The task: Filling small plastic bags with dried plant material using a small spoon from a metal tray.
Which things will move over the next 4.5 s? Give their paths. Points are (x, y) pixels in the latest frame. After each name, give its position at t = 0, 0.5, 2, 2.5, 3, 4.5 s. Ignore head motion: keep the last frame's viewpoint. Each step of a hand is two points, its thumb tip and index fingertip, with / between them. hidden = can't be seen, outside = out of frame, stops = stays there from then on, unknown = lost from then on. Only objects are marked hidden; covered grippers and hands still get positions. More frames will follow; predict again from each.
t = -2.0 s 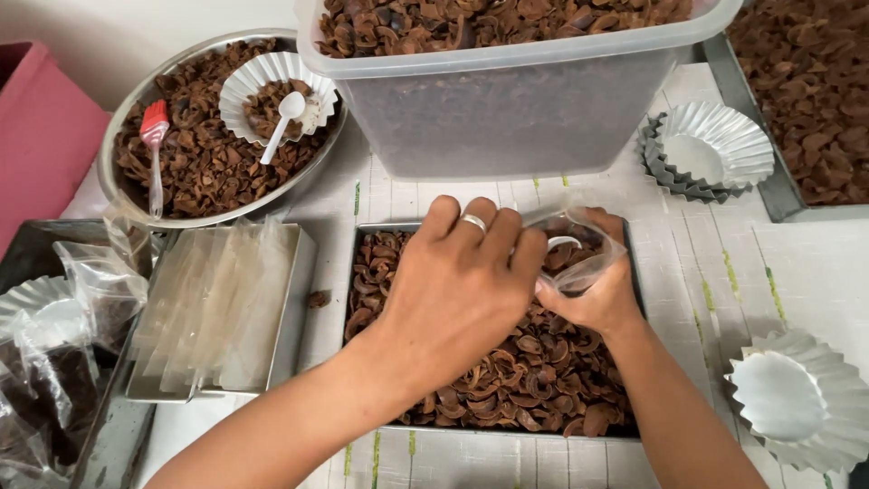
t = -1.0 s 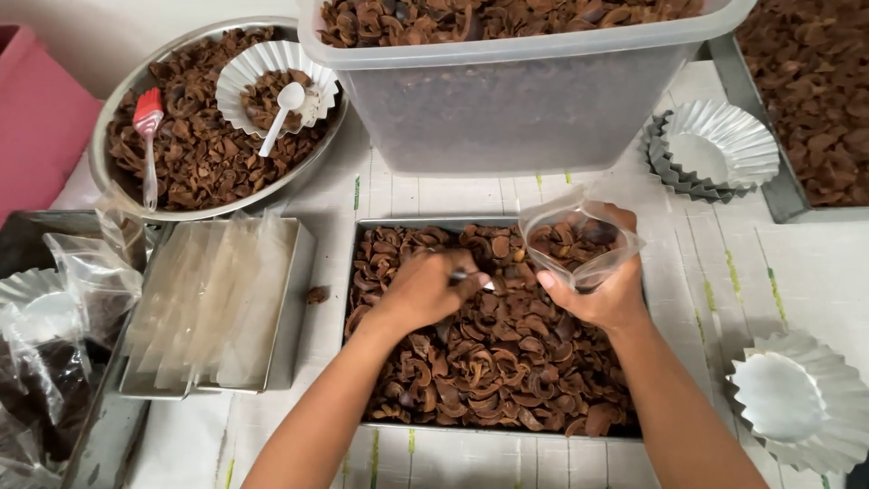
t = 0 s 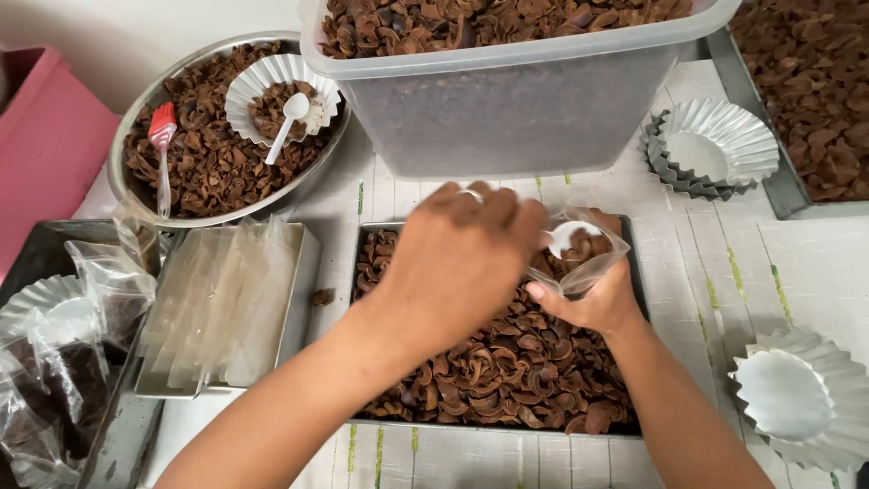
white plastic spoon: (549, 238) (509, 229) outside outside outside (283, 292)
small clear plastic bag: (576, 253) (576, 262) outside outside (23, 194) (46, 225)
left hand: (524, 216)/(520, 227) (493, 232)/(463, 236) outside outside (39, 220)/(45, 220) (241, 309)/(247, 306)
right hand: (533, 287)/(556, 215) (541, 295)/(581, 220) (538, 300)/(581, 221) unknown

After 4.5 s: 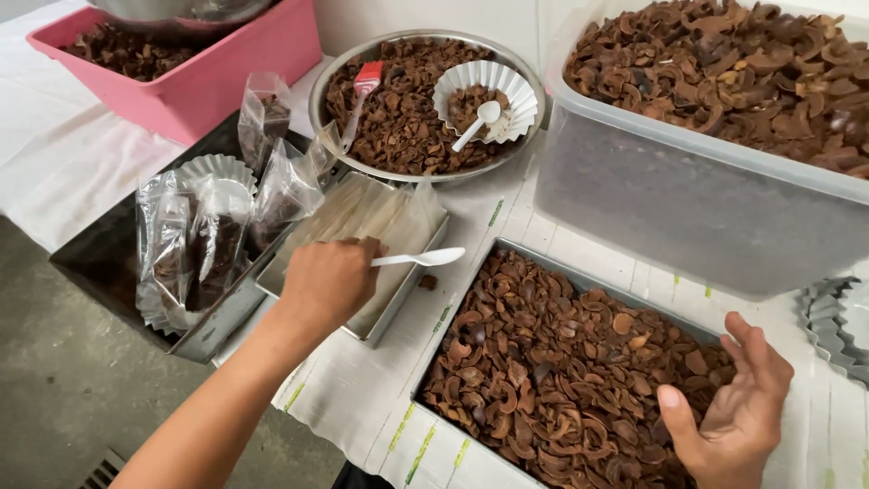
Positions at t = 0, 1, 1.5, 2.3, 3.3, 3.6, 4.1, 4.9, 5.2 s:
white plastic spoon: (410, 258) (580, 314) (613, 311) (636, 331) (639, 307) (612, 285) (622, 309) (632, 307) (607, 278)
small clear plastic bag: (405, 234) (757, 350) (692, 374) (662, 398) (672, 364) (620, 342) (660, 344) (639, 347) (679, 357)
left hand: (373, 255)/(375, 255) (627, 269)/(653, 251) (643, 335)/(653, 328) (637, 335)/(624, 340) (616, 342)/(632, 328) (628, 325)/(633, 328) (620, 343)/(615, 334) (632, 386)/(647, 290) (641, 311)/(629, 270)
right hand: (672, 383)/(759, 333) (789, 402)/(761, 387) (723, 351)/(737, 310) (672, 333)/(657, 315) (629, 350)/(618, 346) (569, 381)/(659, 284) (595, 374)/(683, 278) (593, 370)/(646, 289) (626, 373)/(711, 309)

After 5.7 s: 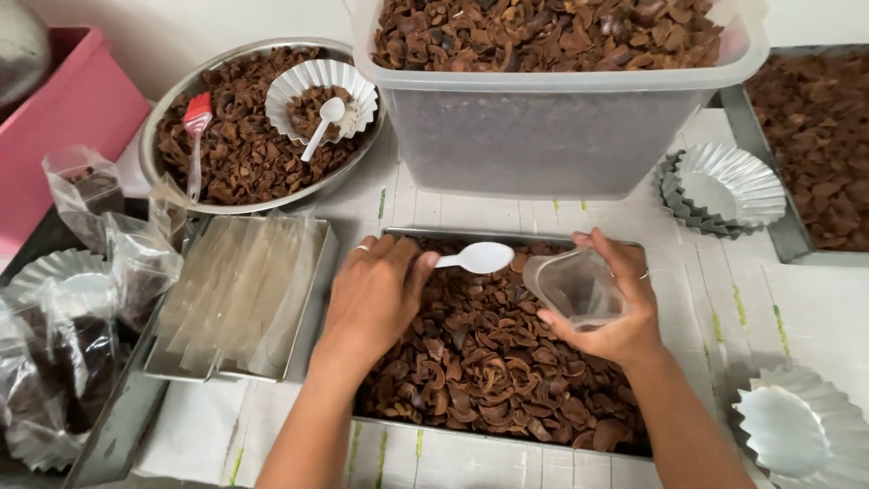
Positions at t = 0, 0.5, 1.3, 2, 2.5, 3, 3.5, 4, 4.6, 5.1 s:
white plastic spoon: (458, 259) (411, 273) (454, 287) (514, 256) (439, 287) (463, 298) (459, 276) (557, 259) (428, 260) (465, 284)
left hand: (433, 261)/(416, 265) (405, 267)/(391, 263) (435, 276)/(425, 292) (515, 265)/(482, 264) (432, 284)/(418, 285) (456, 289)/(444, 302) (435, 262)/(422, 283) (542, 252)/(525, 246) (404, 272)/(401, 268) (457, 291)/(443, 299)

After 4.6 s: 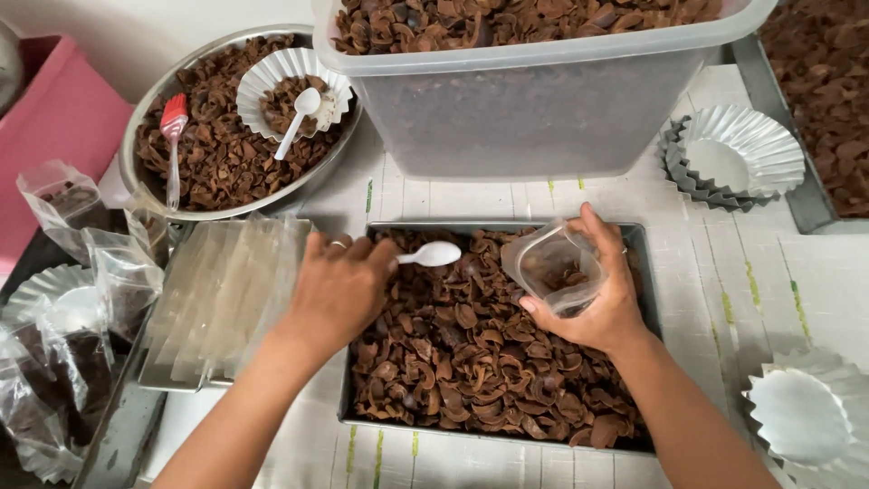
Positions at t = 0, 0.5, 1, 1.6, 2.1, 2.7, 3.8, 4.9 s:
white plastic spoon: (411, 257) (455, 276) (448, 283) (458, 246) (479, 214) (470, 276) (474, 244) hidden
left hand: (386, 271)/(383, 266) (447, 284)/(433, 293) (431, 283)/(434, 287) (433, 241)/(423, 255) (433, 202)/(446, 206) (461, 284)/(441, 286) (460, 247)/(442, 251) (455, 296)/(444, 295)
right hand: (526, 305)/(591, 208) (529, 304)/(597, 207) (528, 306)/(592, 208) (519, 309)/(580, 209) (526, 307)/(589, 217) (527, 306)/(591, 210) (516, 306)/(572, 210) (529, 306)/(592, 208)

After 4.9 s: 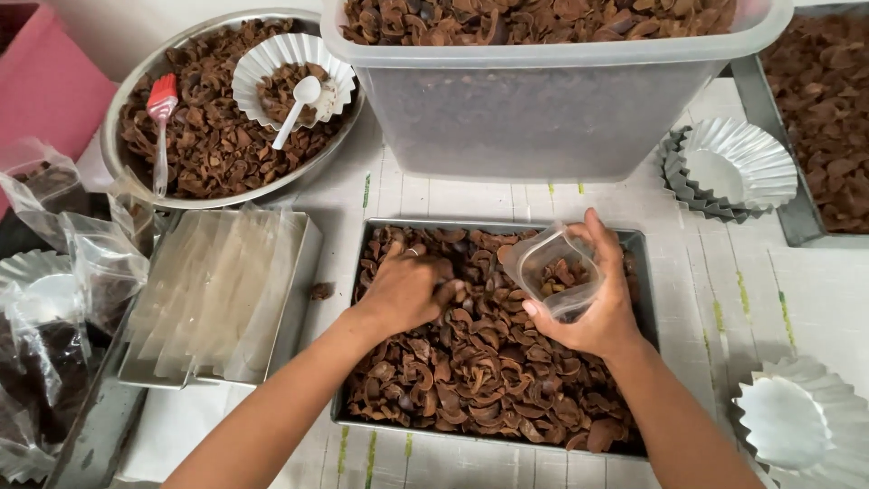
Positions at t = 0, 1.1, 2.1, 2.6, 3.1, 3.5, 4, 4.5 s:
white plastic spoon: hidden (515, 241) (470, 274) (453, 286) (447, 247) (512, 237) (445, 277) (462, 299)
left hand: (453, 297)/(442, 295) (497, 240)/(482, 234) (462, 286)/(448, 287) (449, 282)/(440, 290) (433, 244)/(421, 250) (489, 230)/(486, 224) (434, 275)/(421, 271) (462, 301)/(453, 305)

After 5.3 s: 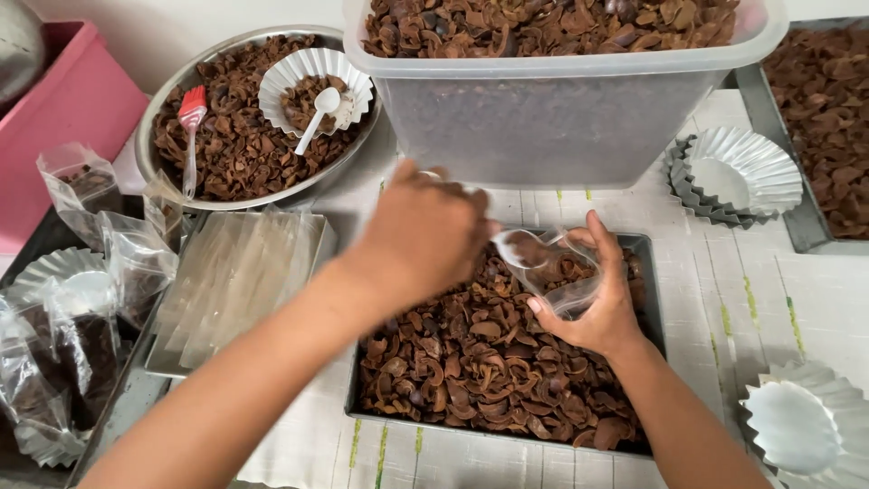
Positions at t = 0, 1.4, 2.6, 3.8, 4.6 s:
white plastic spoon: (497, 238) (456, 289) (407, 245) (460, 265) (460, 252)
left hand: (484, 234)/(467, 230) (461, 287)/(454, 296) (394, 241)/(389, 238) (449, 264)/(439, 271) (455, 245)/(427, 250)

